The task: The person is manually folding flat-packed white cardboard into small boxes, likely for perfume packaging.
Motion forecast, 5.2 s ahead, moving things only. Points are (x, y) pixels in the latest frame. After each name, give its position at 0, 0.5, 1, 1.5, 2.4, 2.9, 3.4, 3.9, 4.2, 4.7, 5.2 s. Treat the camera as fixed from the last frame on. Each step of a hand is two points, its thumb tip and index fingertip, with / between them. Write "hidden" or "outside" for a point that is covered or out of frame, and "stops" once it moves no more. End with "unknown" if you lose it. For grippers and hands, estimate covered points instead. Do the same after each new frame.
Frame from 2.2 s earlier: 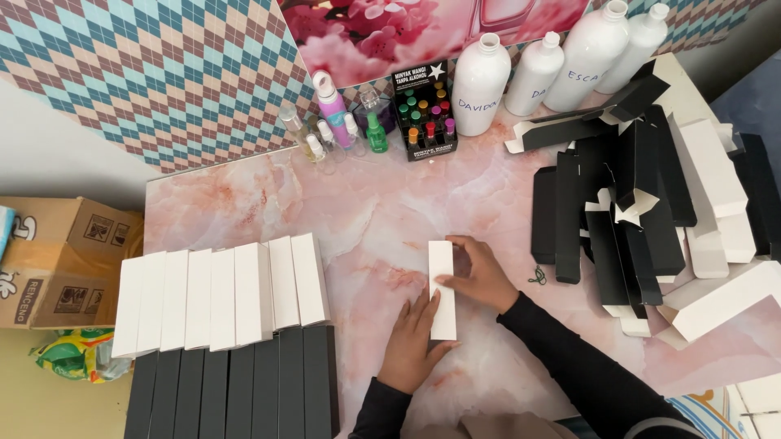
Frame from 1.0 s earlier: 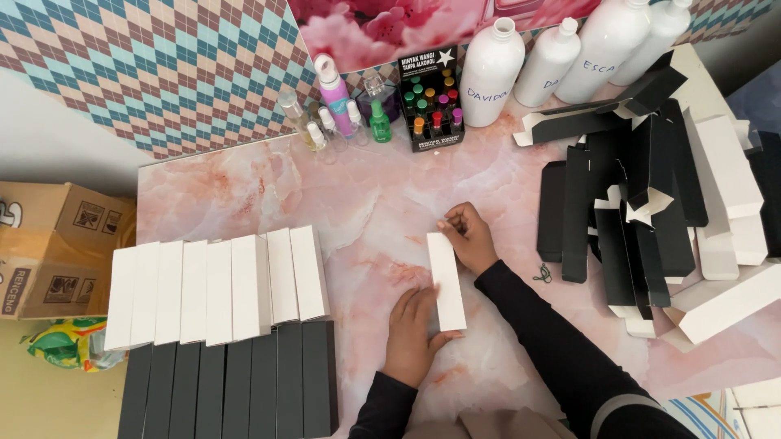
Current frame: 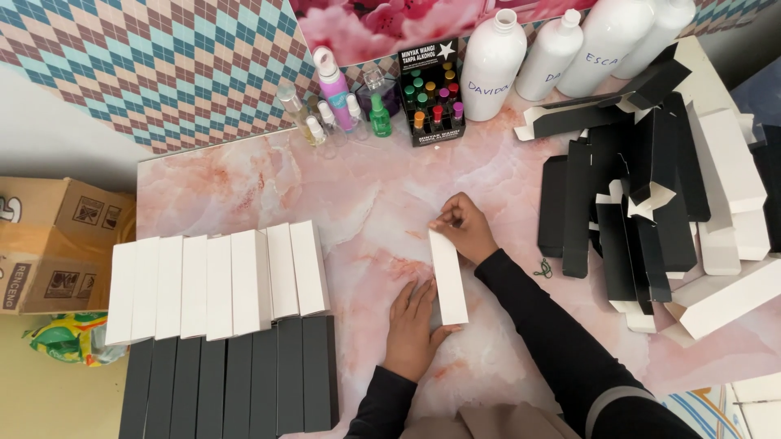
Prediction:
white cardboard box: (448, 276) (451, 276) (451, 275) (453, 274) (453, 276) (462, 279) (460, 269) (411, 275) (318, 275) (280, 267) (271, 271)
left hand: (460, 327)/(434, 284) (456, 325)/(437, 280) (457, 324)/(434, 282) (453, 328)/(438, 281) (458, 328)/(444, 283) (462, 327)/(445, 284) (456, 326)/(449, 286) (412, 335)/(408, 312) (324, 336)/(310, 315) (288, 319)/(275, 297) (296, 323)/(271, 301)
right hand: (431, 223)/(445, 216) (450, 293)/(446, 218) (441, 228)/(451, 219) (452, 258)/(458, 218) (475, 215)/(479, 210) (450, 263)/(460, 224) (467, 222)/(465, 217) (412, 250)/(418, 229) (296, 277)/(304, 228) (255, 269)/(264, 226) (263, 279)/(258, 241)

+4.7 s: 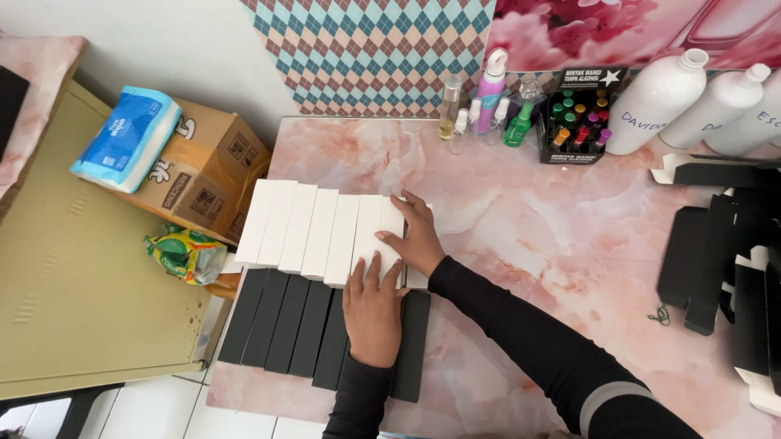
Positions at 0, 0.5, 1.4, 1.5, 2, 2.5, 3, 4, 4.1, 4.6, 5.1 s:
white cardboard box with flaps: outside outside outside outside outside outside outside (522, 316) stops
left hand: (400, 288)/(397, 262) (414, 291)/(397, 264) (587, 366)/(614, 335) (615, 367)/(644, 342) outside outside outside (538, 315)/(527, 280) (541, 319)/(529, 282) (547, 319)/(543, 287) (548, 319)/(547, 286)
right hand: (379, 234)/(392, 198) (392, 243)/(396, 207) (603, 347)/(596, 353) (628, 353)/(616, 356) outside outside outside (540, 297)/(529, 283) (539, 274)/(534, 265) (551, 279)/(556, 281) (561, 364)/(575, 378)

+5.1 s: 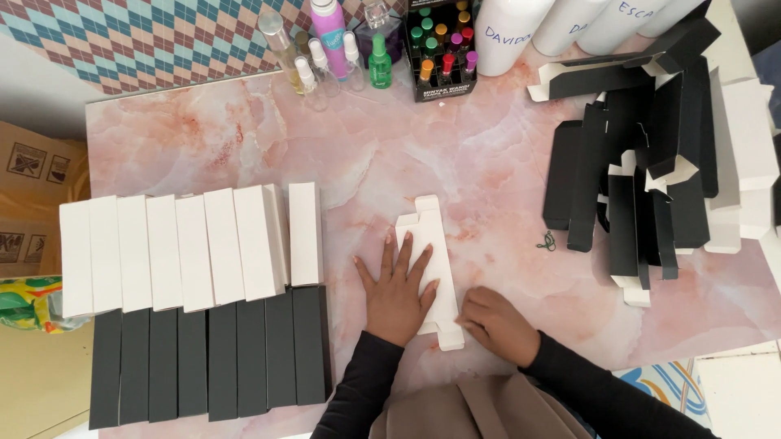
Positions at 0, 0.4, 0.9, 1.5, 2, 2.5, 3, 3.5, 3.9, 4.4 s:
white cardboard box with flaps: (428, 273) (427, 270) (429, 272) (428, 266) (435, 291) (432, 291) (433, 287) (436, 293) stops
left hand: (436, 279)/(430, 246) (438, 283)/(423, 246) (437, 282)/(407, 241) (432, 275)/(394, 228) (429, 257)/(408, 229) (428, 258)/(395, 228) (425, 255)/(395, 230) (431, 257)/(393, 227) (431, 256)/(416, 237) (417, 251)/(418, 265)
right hand: (455, 320)/(471, 328) (431, 267)/(427, 268) (410, 237)/(407, 223) (436, 232)/(447, 196) (435, 250)/(435, 232) (438, 246)/(443, 216) (437, 246)/(440, 244) (441, 246)/(436, 241) (442, 246)/(442, 228) (439, 246)/(436, 241)

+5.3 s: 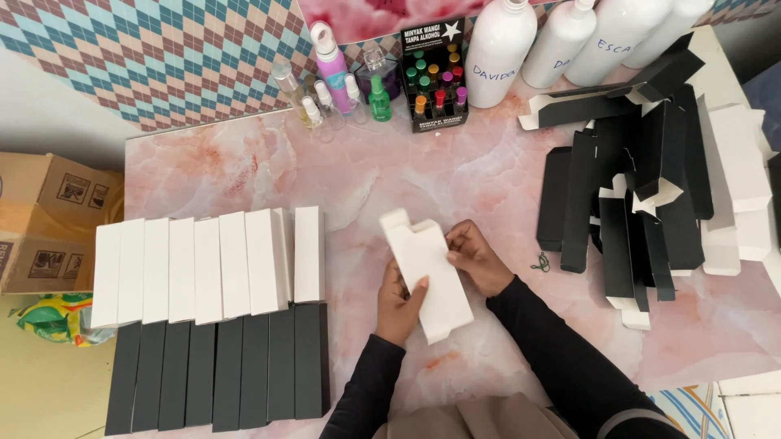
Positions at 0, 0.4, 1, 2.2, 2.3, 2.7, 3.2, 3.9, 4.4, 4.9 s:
white cardboard box with flaps: (430, 279) (434, 297) (447, 314) (454, 298) (454, 298) (450, 303) (435, 283) (442, 287) (444, 288) (425, 291)
left hand: (424, 279)/(412, 254) (426, 276)/(416, 253) (418, 276)/(412, 263) (431, 271)/(426, 260) (433, 271)/(437, 267) (435, 280)/(416, 246) (412, 278)/(385, 249) (444, 310)/(433, 282) (446, 316)/(441, 295) (408, 301)/(377, 271)
right hand: (449, 251)/(451, 238) (436, 262)/(430, 238) (433, 264)/(440, 275) (442, 253)/(448, 254) (442, 253)/(449, 253) (437, 258)/(441, 257) (449, 264)/(445, 255) (452, 310)/(447, 274) (459, 312)/(449, 290) (463, 322)/(470, 267)

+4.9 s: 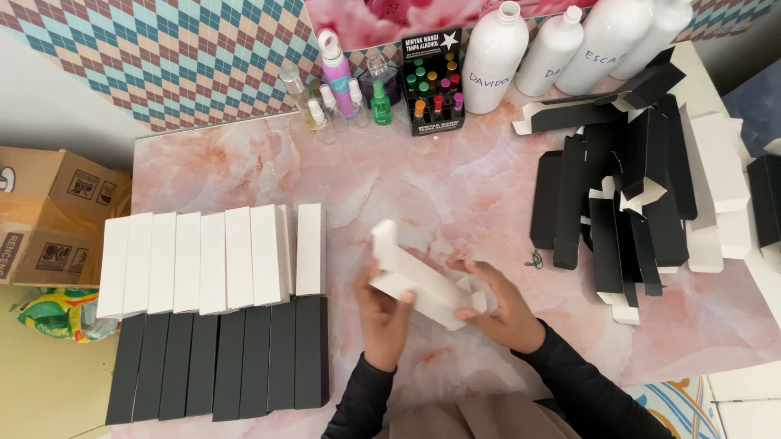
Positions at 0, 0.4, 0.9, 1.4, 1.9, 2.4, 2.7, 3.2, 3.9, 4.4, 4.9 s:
white cardboard box with flaps: (423, 283) (423, 282) (443, 287) (436, 287) (447, 297) (447, 296) (446, 292) (447, 249) (434, 287) (447, 295) (448, 299)
left hand: (407, 293)/(377, 265) (377, 283)/(416, 260) (440, 312)/(418, 267) (444, 315)/(436, 281) (446, 313)/(431, 296) (449, 313)/(446, 308) (449, 314)/(453, 310) (413, 306)/(411, 288) (438, 311)/(427, 289) (449, 316)/(433, 290) (446, 314)/(426, 293)
right hand: (459, 312)/(466, 259) (425, 322)/(430, 266) (436, 311)/(418, 286) (451, 314)/(446, 288) (467, 313)/(475, 299) (463, 313)/(456, 312) (462, 315)/(455, 311) (495, 281)/(511, 290) (453, 308)/(441, 287) (458, 315)/(449, 302) (462, 311)/(454, 306)

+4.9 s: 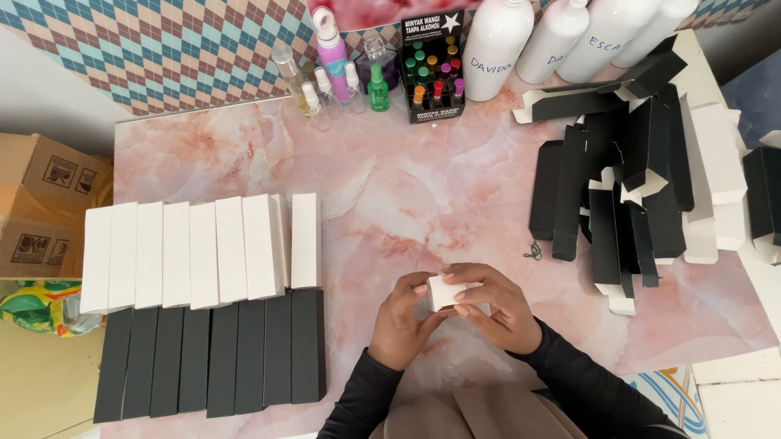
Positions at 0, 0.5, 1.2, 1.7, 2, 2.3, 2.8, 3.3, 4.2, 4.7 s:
white cardboard box with flaps: (449, 291) (446, 290) (444, 282) (441, 276) (444, 281) (444, 280) (445, 278) (444, 279) (446, 278) (448, 286)
left hand: (446, 307)/(427, 286) (441, 303)/(444, 299) (451, 339)/(426, 272) (447, 333)/(433, 276) (451, 335)/(429, 279) (451, 335)/(429, 277) (447, 331)/(429, 275) (450, 334)/(440, 281) (449, 330)/(444, 281) (454, 338)/(433, 278)
right hand: (463, 304)/(456, 300) (456, 309)/(452, 301) (432, 283)/(449, 219) (464, 214)/(458, 215) (435, 298)/(436, 234) (444, 232)/(452, 231) (443, 279)/(443, 221) (453, 216)/(456, 220) (455, 218)/(459, 224) (437, 293)/(437, 237)

